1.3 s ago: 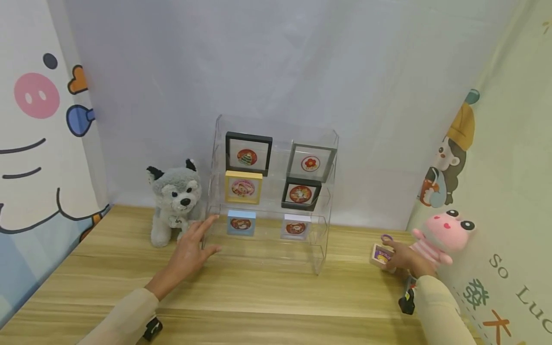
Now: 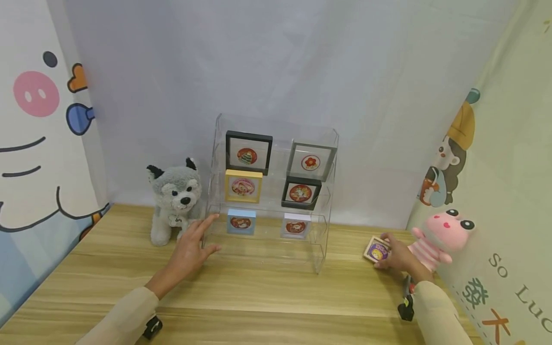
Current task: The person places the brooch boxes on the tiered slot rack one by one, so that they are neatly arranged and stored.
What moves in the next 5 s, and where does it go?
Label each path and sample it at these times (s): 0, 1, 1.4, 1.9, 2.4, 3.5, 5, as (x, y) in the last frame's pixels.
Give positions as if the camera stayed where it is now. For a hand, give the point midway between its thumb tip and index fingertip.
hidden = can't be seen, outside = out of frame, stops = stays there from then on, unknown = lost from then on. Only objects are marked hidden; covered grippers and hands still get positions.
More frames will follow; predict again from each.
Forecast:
cream box with purple brooch: (378, 251) (373, 232) (367, 217) (351, 209) (318, 219) (252, 245) (236, 252)
right hand: (368, 248) (366, 228) (362, 215) (349, 209) (317, 218) (252, 241) (240, 245)

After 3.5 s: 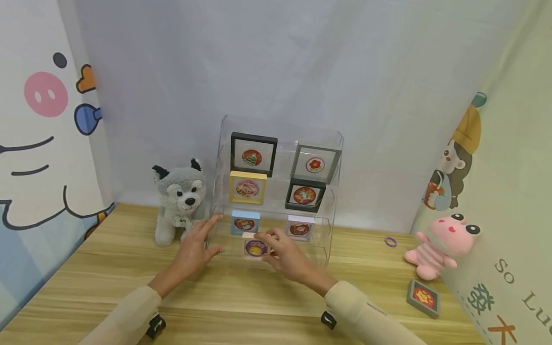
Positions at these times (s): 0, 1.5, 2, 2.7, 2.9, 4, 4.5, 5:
cream box with purple brooch: (255, 246) (240, 253) stops
right hand: (255, 243) (244, 247) (257, 242) (330, 232) (352, 233) (404, 278) (407, 285) (405, 284)

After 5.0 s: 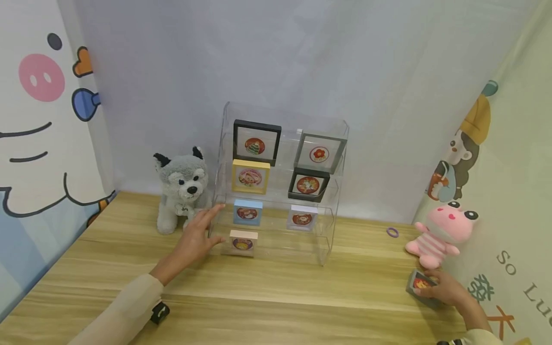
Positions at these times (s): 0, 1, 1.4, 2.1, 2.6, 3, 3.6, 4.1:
gray box with red and yellow brooch: (423, 287) (400, 267) (388, 251) (331, 240) (303, 239) (294, 242) (294, 246) (296, 247)
right hand: (406, 274) (391, 260) (379, 246) (328, 235) (300, 234) (291, 237) stops

